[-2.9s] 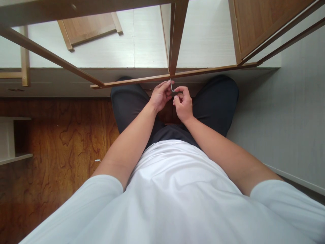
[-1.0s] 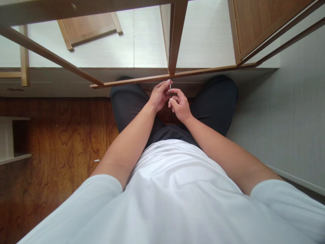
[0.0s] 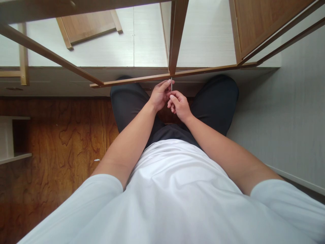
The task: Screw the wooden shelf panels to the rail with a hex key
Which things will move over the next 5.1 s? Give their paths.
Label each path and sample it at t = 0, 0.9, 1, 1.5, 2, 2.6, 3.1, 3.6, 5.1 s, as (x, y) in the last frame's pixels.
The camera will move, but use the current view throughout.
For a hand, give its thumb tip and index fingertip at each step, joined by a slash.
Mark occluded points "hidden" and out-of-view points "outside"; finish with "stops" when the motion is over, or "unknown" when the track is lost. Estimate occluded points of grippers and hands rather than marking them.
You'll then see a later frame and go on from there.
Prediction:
right hand: (169, 93)/(168, 96) (172, 88)/(173, 94) (173, 88)/(174, 94) (175, 88)/(174, 92) (174, 90)/(174, 92) (175, 89)/(174, 91) stops

